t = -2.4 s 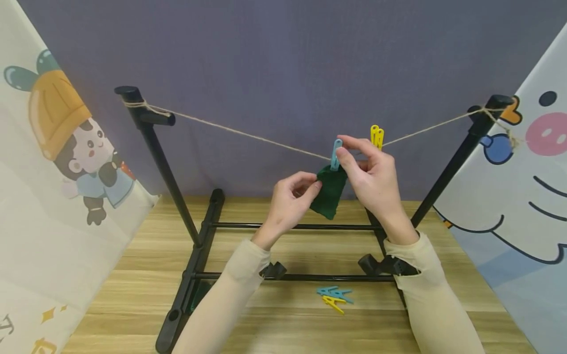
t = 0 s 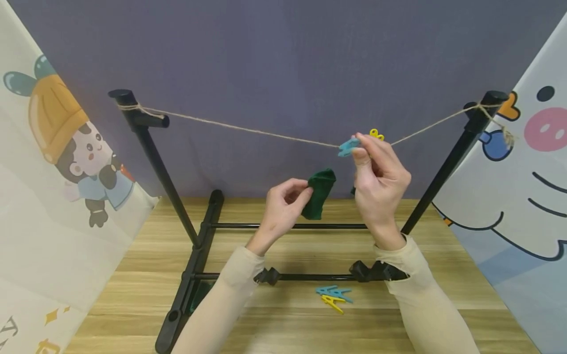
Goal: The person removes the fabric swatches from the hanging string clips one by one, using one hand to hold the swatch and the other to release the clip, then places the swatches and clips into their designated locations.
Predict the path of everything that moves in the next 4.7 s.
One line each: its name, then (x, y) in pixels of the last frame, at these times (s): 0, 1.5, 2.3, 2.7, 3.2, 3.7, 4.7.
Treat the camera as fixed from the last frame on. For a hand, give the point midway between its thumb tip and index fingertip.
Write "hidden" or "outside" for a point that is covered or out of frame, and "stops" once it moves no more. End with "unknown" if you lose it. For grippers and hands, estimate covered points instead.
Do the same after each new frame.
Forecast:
dark green fabric swatch: (319, 193) (304, 199) (301, 204) (296, 209) (287, 217) (277, 226) (265, 246)
blue clothespin: (348, 148) (337, 170) (339, 184) (337, 192) (338, 201) (336, 209) (338, 218)
left hand: (315, 190) (302, 196) (297, 202) (292, 207) (285, 216) (274, 225) (263, 244)
right hand: (358, 139) (346, 164) (345, 177) (344, 185) (345, 194) (345, 201) (347, 211)

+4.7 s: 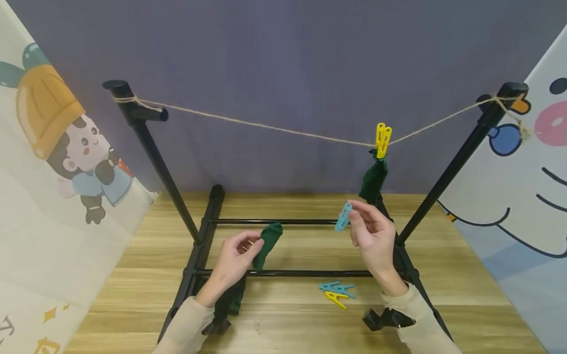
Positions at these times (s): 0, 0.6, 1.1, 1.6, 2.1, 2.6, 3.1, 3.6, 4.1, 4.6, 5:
dark green fabric swatch: (268, 244) (258, 255) (257, 259) (252, 263) (246, 266) (239, 277) (238, 288) (237, 296) (235, 300) stops
blue clothespin: (344, 216) (348, 225) (354, 230) (355, 235) (359, 241) (361, 250) (359, 258) (357, 263) (350, 272) (353, 281) (353, 283)
left hand: (266, 242) (257, 247) (252, 252) (248, 253) (242, 259) (238, 264) (239, 279) (241, 287) (240, 291) (240, 292) (239, 286)
right hand: (353, 208) (359, 218) (364, 224) (366, 229) (371, 238) (370, 247) (366, 253) (362, 259) (356, 272) (360, 281) (361, 285)

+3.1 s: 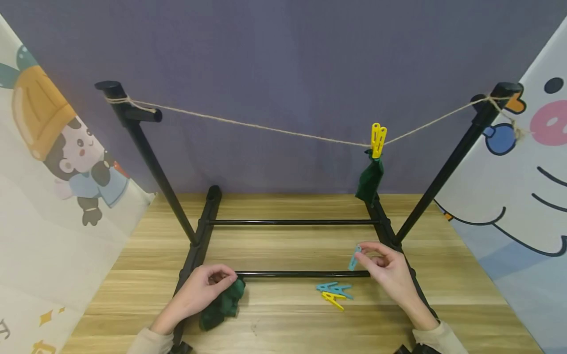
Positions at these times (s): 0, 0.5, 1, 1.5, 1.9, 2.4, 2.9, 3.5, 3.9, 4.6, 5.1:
dark green fabric swatch: (235, 289) (234, 297) (231, 300) stops
blue clothespin: (355, 258) (354, 263) (347, 272) (349, 281) (349, 282) (351, 284) stops
left hand: (236, 280) (238, 288) (237, 292) (237, 293) (236, 287) (232, 287) (232, 286) (234, 282) (236, 278) (247, 269) (260, 262)
right hand: (362, 253) (358, 259) (353, 272) (357, 281) (357, 285) (364, 291) (364, 293) (361, 285) (361, 273) (359, 254) (358, 242)

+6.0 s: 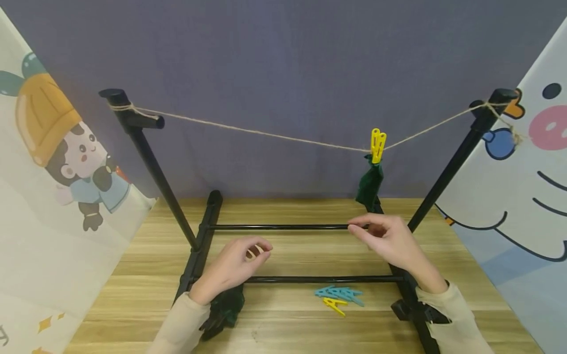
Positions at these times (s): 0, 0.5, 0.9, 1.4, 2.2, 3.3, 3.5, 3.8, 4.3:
left hand: (273, 255) (281, 250) (285, 244) (291, 237) (306, 224) (328, 205) (333, 202) (343, 199) (355, 194)
right hand: (353, 229) (355, 222) (357, 214) (359, 207) (361, 192) (390, 157) (399, 145) (395, 135) (388, 131)

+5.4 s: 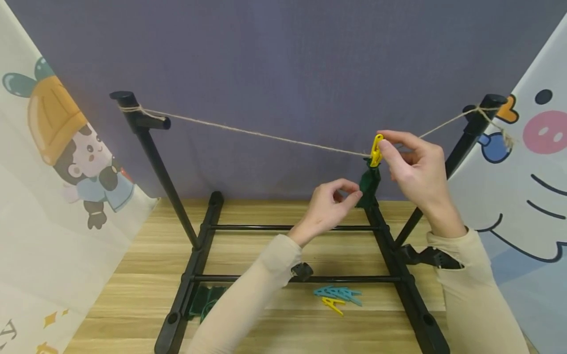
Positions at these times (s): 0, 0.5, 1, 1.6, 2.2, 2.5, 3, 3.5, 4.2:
dark green fabric swatch: (369, 185) (367, 186) (361, 185) (353, 200) (345, 205) (340, 206) (333, 215) (326, 220) (315, 224)
yellow clothespin: (377, 150) (376, 151) (375, 149) (380, 142) (383, 141) (384, 143) (389, 148) (393, 148) (393, 152)
left hand: (365, 193) (366, 189) (361, 188) (354, 191) (346, 195) (341, 197) (335, 204) (331, 210) (322, 213)
right hand: (384, 139) (383, 140) (382, 138) (390, 130) (395, 130) (394, 133) (398, 141) (407, 144) (413, 148)

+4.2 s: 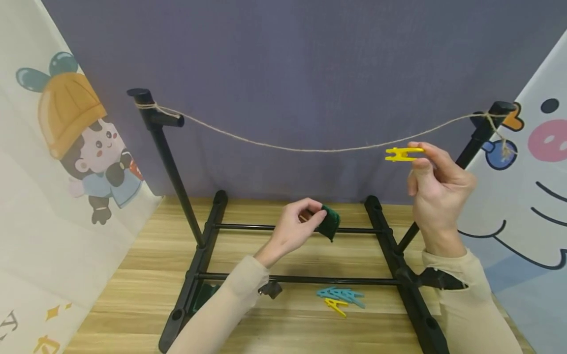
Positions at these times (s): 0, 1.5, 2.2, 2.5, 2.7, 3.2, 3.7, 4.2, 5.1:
dark green fabric swatch: (328, 222) (309, 230) (300, 236) (297, 237) (296, 239) (295, 246) (289, 252) (285, 259) (275, 273)
yellow clothespin: (403, 154) (382, 192) (375, 209) (374, 214) (375, 216) (375, 221) (373, 228) (367, 237) (364, 251)
left hand: (328, 213) (311, 220) (305, 223) (301, 229) (299, 230) (296, 237) (292, 243) (289, 250) (281, 266)
right hand: (423, 151) (393, 188) (384, 202) (382, 208) (382, 211) (382, 217) (381, 227) (375, 237) (373, 250)

